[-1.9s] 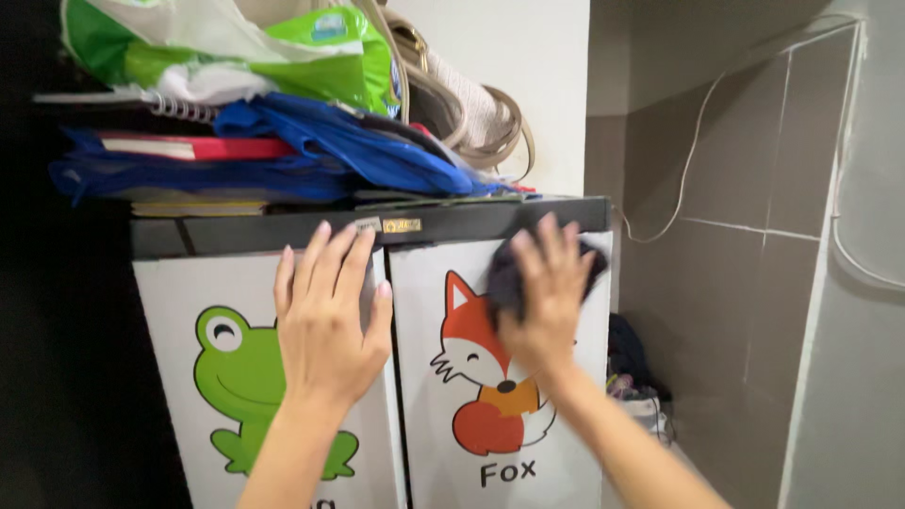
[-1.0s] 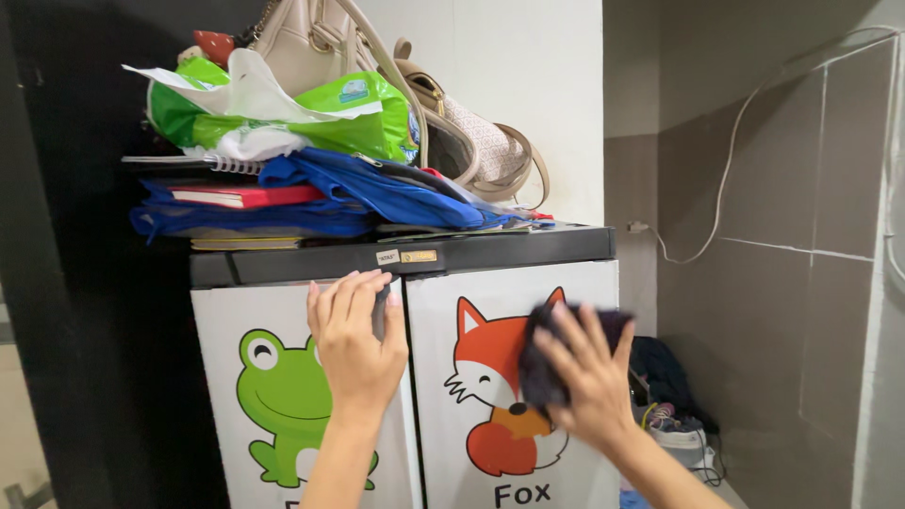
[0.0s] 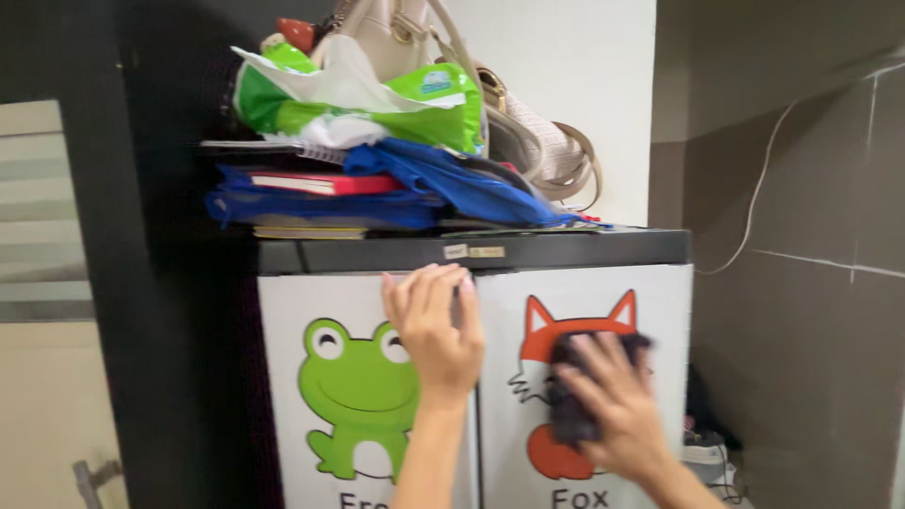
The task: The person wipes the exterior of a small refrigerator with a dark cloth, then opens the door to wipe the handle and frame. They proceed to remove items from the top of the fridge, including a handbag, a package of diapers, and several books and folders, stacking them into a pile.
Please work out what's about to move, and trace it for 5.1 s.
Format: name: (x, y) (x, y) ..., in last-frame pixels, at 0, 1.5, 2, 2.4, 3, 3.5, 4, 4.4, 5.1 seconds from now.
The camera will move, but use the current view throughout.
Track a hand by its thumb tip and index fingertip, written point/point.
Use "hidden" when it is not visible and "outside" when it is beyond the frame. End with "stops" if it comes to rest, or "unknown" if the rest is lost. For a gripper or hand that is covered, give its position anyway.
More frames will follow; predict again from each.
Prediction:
dark cleaning cloth: (591, 382) (565, 312) (633, 334) (612, 319) (628, 345) (611, 387) (546, 390) (580, 304) (528, 314)
left hand: (467, 284)/(467, 277) (460, 291)/(459, 280) (469, 300)/(466, 282) (470, 297)/(468, 280) (468, 301)/(465, 285) (461, 293)/(459, 276) (465, 295)/(461, 279) (468, 300)/(464, 282) (462, 303)/(460, 278)
right hand: (579, 430)/(562, 366) (538, 334)/(555, 267) (606, 346)/(641, 293) (592, 330)/(612, 265) (595, 355)/(630, 300) (592, 410)/(600, 347) (544, 436)/(522, 361) (552, 330)/(579, 264) (509, 351)/(519, 280)

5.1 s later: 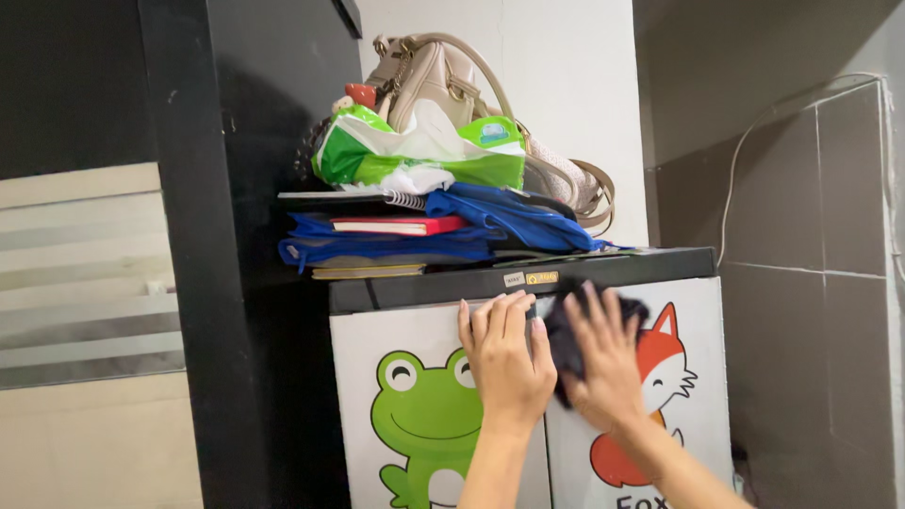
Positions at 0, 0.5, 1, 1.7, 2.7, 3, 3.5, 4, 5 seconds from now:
dark cleaning cloth: (583, 332) (627, 319) (678, 334) (653, 318) (638, 416) (622, 357) (665, 369) (673, 442) (441, 323)
white door with frog picture: (438, 413) (438, 413) (438, 413) (438, 413) (438, 413) (438, 413) (438, 413) (438, 413) (350, 495)
left hand: (539, 323)/(533, 300) (541, 335)/(534, 306) (538, 340)/(531, 306) (538, 347)/(534, 308) (538, 354)/(533, 314) (539, 359)/(533, 318) (540, 363)/(535, 320) (538, 357)/(533, 320) (284, 421)/(304, 401)
right hand: (565, 369)/(573, 301) (592, 336)/(621, 277) (640, 347)/(684, 299) (618, 334)/(661, 285) (626, 451)/(623, 379) (592, 383)/(623, 325) (632, 372)/(670, 326) (662, 472)/(661, 399) (454, 301)/(442, 293)

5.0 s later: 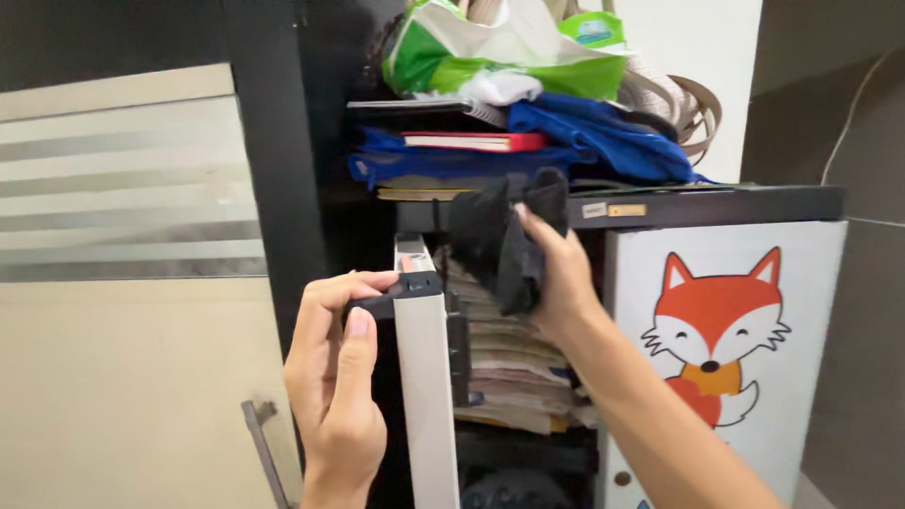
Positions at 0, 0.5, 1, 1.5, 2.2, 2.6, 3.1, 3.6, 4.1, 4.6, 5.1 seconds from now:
dark cleaning cloth: (506, 238) (434, 246) (411, 264) (414, 282) (428, 307) (452, 317) (422, 303) (402, 310) (414, 325) (669, 299) (624, 288)
white door with frog picture: (424, 389) (346, 359) (306, 365) (262, 382) stops
pink pencil: (406, 263) (406, 263) (406, 263) (406, 263) hidden hidden (376, 260) (407, 210) (431, 237) (638, 217) hidden
small silver coin: hidden (346, 276) (346, 276) (346, 276) hidden hidden (372, 238) (360, 223) (384, 239) hidden hidden
left hand: (360, 313)/(378, 297) (280, 341)/(298, 330) (237, 363)/(277, 366) (241, 330)/(267, 318) (309, 309)/(322, 287) (325, 305)/(347, 279) (334, 230)/(318, 260) (346, 193)/(355, 203) (367, 214)/(373, 213) (332, 253)/(352, 251) (345, 301)/(361, 300)
right hand: (524, 215)/(510, 206) (425, 223)/(432, 200) (416, 268)/(406, 239) (430, 263)/(389, 246) (358, 296)/(379, 290) (392, 300)/(409, 293) (376, 235)/(389, 249) (366, 227)/(383, 244) (392, 240)/(409, 244) (627, 218)/(644, 200) (608, 231)/(598, 221)

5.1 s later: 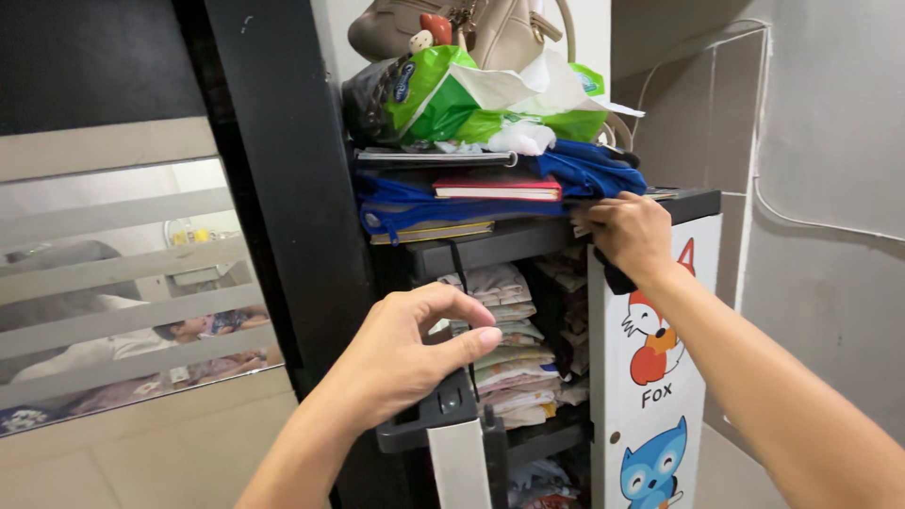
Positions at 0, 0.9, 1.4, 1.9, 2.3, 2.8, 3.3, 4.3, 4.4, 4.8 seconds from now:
dark cleaning cloth: (617, 266) (523, 287) (389, 330) (403, 326) (413, 289) (410, 335) (462, 235) (423, 329) (407, 334) (412, 311)
white door with frog picture: (452, 438) (452, 438) (440, 435) (442, 436) (439, 419) (447, 432) stops
left hand: (496, 338)/(484, 333) (388, 363)/(385, 352) (432, 419)/(401, 422) (439, 410)/(413, 406) (438, 422)/(420, 420) (442, 427)/(423, 425) (441, 423)/(426, 415) (440, 424)/(425, 412) (441, 424)/(424, 413) (442, 418)/(429, 407)
right hand: (594, 222)/(584, 215) (510, 220)/(540, 214) (438, 315)/(441, 331) (452, 330)/(455, 342) (423, 289)/(423, 287) (458, 335)/(456, 333) (496, 195)/(488, 200) (478, 324)/(459, 344) (456, 329)/(453, 340) (430, 296)/(431, 299)

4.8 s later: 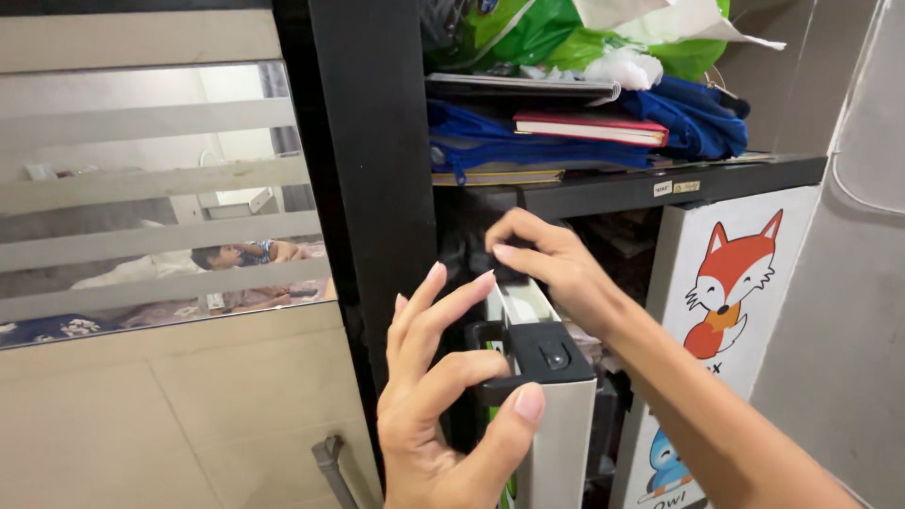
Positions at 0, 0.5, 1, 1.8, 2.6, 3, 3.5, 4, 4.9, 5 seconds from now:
dark cleaning cloth: (478, 269) (469, 260) (493, 280) (603, 296) (654, 343) (774, 348) (818, 322) (669, 405) (496, 252) (506, 245)
white door with frog picture: (537, 410) (540, 396) (540, 412) (565, 434) (586, 435) (602, 414) (609, 391) (575, 386) (618, 396) (612, 393)
left hand: (532, 400)/(515, 383) (531, 402)/(515, 381) (522, 394)/(507, 382) (567, 414)/(555, 391) (633, 416)/(615, 379) (658, 412)/(653, 328) (673, 444)/(663, 326) (710, 492)/(602, 324) (524, 270)/(515, 234) (536, 285)/(523, 244)
right hand: (502, 254)/(500, 258) (504, 261)/(501, 266) (532, 298)/(524, 304) (585, 287)/(573, 277) (638, 306)/(614, 289) (749, 282)/(726, 263) (798, 265)/(784, 253) (705, 418)/(706, 384) (753, 340)/(713, 294) (751, 341)/(715, 291)

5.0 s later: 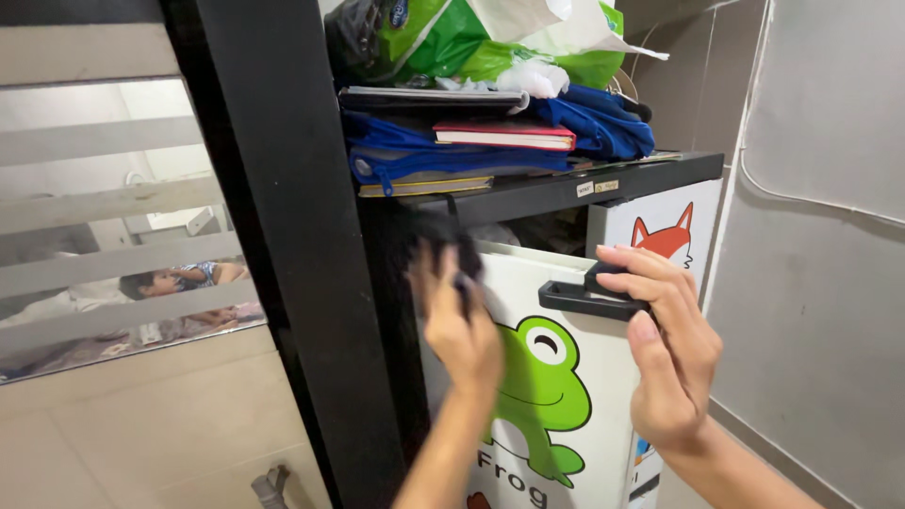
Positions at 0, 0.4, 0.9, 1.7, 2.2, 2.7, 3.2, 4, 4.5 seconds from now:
dark cleaning cloth: (438, 252) (437, 260) (501, 206) (671, 294) (722, 260) (587, 287) (522, 270) (563, 264) (662, 210)
white door with frog picture: (530, 382) (533, 394) (532, 406) (532, 375) (550, 372) (529, 363) (542, 391) (554, 429) (553, 414)
left hand: (470, 288)/(454, 249) (457, 286)/(441, 252) (515, 247)/(503, 190) (545, 252)/(546, 224) (546, 263)/(554, 214) (518, 289)/(451, 228) (524, 278)/(482, 246) (613, 323)/(556, 286) (660, 336)/(600, 293)
right hand: (645, 322)/(615, 280) (613, 310)/(611, 280) (593, 323)/(628, 207) (670, 288)/(621, 252) (713, 237)/(687, 224) (567, 265)/(541, 262) (494, 259)/(461, 263) (565, 267)/(531, 263) (706, 180)/(614, 161)

